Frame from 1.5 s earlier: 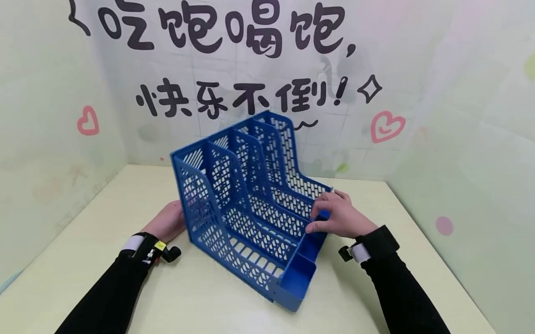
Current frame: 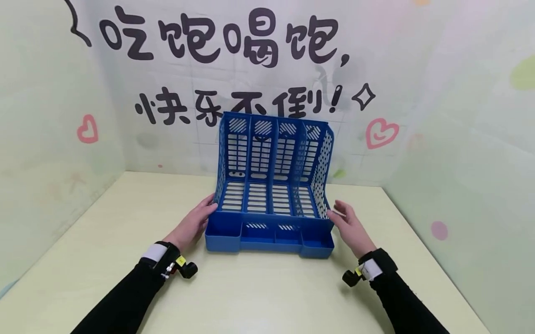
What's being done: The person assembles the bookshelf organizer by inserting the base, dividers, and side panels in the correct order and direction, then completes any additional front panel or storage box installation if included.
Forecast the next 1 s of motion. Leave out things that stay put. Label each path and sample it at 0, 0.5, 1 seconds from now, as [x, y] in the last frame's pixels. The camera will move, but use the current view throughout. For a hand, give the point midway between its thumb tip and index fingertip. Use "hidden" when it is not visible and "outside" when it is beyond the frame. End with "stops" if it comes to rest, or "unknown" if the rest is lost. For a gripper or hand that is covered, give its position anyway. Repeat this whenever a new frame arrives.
right hand: [324, 203] [315, 207] [317, 211]

